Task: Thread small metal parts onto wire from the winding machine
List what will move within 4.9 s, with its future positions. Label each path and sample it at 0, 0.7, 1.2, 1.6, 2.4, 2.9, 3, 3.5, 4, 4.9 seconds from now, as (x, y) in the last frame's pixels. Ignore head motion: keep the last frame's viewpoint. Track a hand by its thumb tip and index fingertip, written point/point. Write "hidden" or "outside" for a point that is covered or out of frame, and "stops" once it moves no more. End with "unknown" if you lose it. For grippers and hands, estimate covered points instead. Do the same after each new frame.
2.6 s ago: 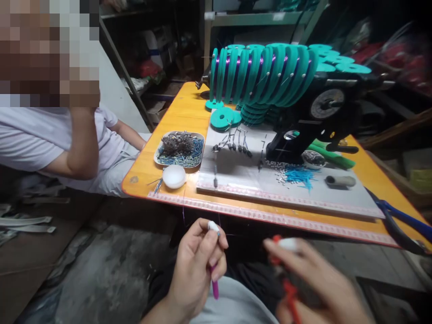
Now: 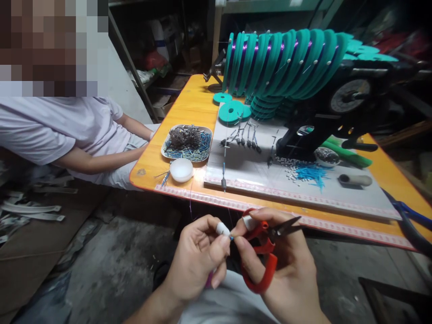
red-handled scissors: (266, 247) (255, 282) (251, 282) (250, 283) (251, 285) (333, 260) outside (412, 170) (413, 174) (413, 174)
pink-handled needle tool: (209, 280) (214, 270) (213, 259) (211, 261) hidden hidden hidden hidden hidden (158, 162)
line with metal sinker and beads: (223, 184) (227, 179) (231, 182) (229, 181) (222, 181) (223, 180) (221, 176) (220, 173) (223, 172) (223, 181)
left hand: (229, 234)/(224, 241) (230, 228)/(225, 232) (232, 240)/(233, 241) (232, 241)/(232, 243) (233, 243)/(233, 248) (226, 236)/(225, 240) (218, 228)/(215, 228) (214, 222)/(209, 225) (192, 224)/(199, 230) (154, 154)/(152, 140)
right hand: (238, 239)/(251, 219) (236, 277)/(241, 243) (232, 278)/(235, 244) (230, 285)/(233, 246) (231, 279)/(233, 248) (302, 249)/(314, 225) (406, 209)/outside (402, 171)/(381, 169) (229, 199)/(221, 203) (218, 220)/(211, 228)

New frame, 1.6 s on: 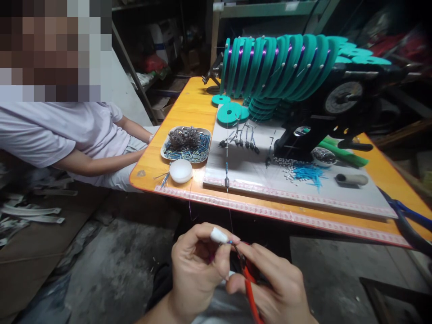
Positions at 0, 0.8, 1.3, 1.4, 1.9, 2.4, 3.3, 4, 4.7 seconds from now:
red-handled scissors: (247, 279) (247, 281) (328, 257) (430, 197) (404, 169) (402, 173) stops
pink-handled needle tool: (210, 260) hidden hidden hidden hidden hidden (159, 164) stops
line with metal sinker and beads: (227, 182) (220, 181) (221, 180) (220, 177) (218, 174) (221, 173) (222, 182) (215, 180) hidden
left hand: (230, 240)/(230, 242) (231, 242)/(231, 246) (225, 236)/(224, 239) (217, 228)/(214, 228) (213, 222)/(208, 225) (191, 225)/(198, 230) (154, 155)/(151, 142) (217, 181)/(235, 200) (213, 209)/(229, 252)
right hand: (229, 284)/(231, 245) (229, 278)/(231, 247) (300, 248)/(310, 223) (400, 207)/outside (395, 170)/(375, 169) (227, 199)/(220, 203) (217, 220)/(210, 228) (234, 146)/(213, 150) (231, 139)/(237, 167)

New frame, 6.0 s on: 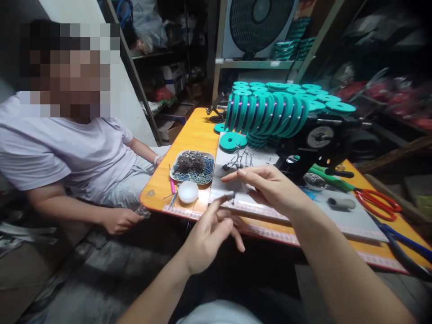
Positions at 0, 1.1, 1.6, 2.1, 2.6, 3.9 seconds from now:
line with metal sinker and beads: hidden hidden (222, 255) (220, 264) (212, 272) (218, 259)
left hand: (232, 217)/(235, 196) (234, 177)/(239, 198) (230, 204)/(242, 226) (223, 217)/(242, 241) (211, 244)/(228, 268) (218, 239)/(234, 262)
right hand: (236, 169)/(222, 181) (232, 133)/(250, 157) (234, 136)/(251, 156) (231, 134)/(247, 158) (227, 199)/(209, 208) (219, 224)/(221, 235)

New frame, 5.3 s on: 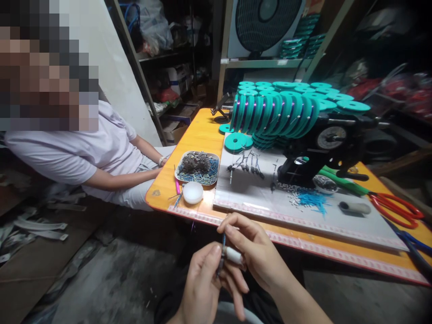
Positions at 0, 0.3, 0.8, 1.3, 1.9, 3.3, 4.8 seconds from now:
line with metal sinker and beads: (221, 265) (222, 259) (231, 235) (223, 229) (224, 223) (221, 252) (229, 230)
left hand: (219, 243)/(242, 265) (219, 244)/(240, 263) (218, 229)/(226, 233) (242, 167)/(243, 180) (242, 178)/(246, 195) (233, 211)/(240, 226) (245, 194)/(248, 210)
right hand: (225, 225)/(221, 234) (225, 222)/(225, 234) (232, 218)/(233, 231) (260, 185)/(251, 182) (235, 135)/(250, 162) (236, 140)/(247, 163) (239, 128)/(252, 155)

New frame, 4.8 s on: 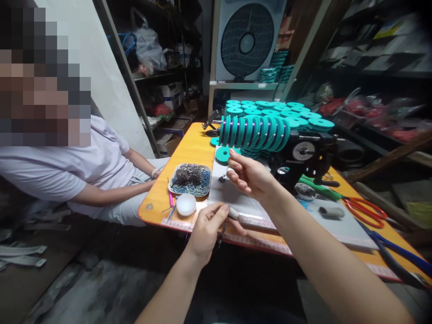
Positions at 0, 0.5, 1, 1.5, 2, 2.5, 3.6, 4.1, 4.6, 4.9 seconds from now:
line with metal sinker and beads: (220, 239) (220, 247) (219, 243) (221, 249) (221, 253) (222, 263) (218, 258) (218, 261) (215, 265) (215, 268)
left hand: (233, 204)/(237, 219) (223, 213)/(231, 218) (226, 218)/(225, 228) (226, 217)/(225, 228) (225, 217)/(227, 227) (225, 223)/(236, 229) (222, 237)/(225, 248) (222, 241)/(223, 252) (218, 236)/(226, 249) (217, 241)/(224, 252)
right hand: (226, 145)/(239, 169) (225, 174)/(216, 183) (220, 214)/(226, 219) (219, 208)/(223, 220) (221, 215)/(225, 219) (233, 210)/(225, 216) (225, 221)/(217, 218) (222, 226)/(226, 230) (220, 226)/(219, 234) (223, 228)/(220, 232)

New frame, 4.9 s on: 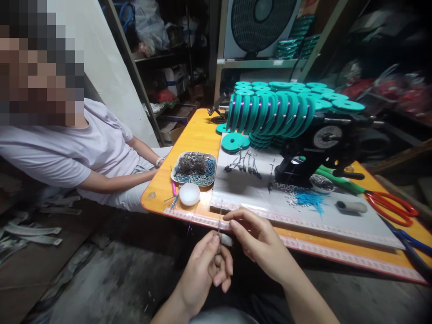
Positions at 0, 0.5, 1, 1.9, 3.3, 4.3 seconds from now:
line with metal sinker and beads: (219, 259) (215, 228) stops
left hand: (222, 232)/(229, 243) (206, 249)/(237, 252) (213, 255)/(255, 256) (208, 264)/(245, 257) outside/(255, 252) outside/(291, 282)
right hand: (229, 220)/(225, 223) (251, 252)/(243, 245) (254, 254)/(239, 244) (261, 270)/(253, 256) (269, 263)/(258, 258) (292, 294)/(262, 288)

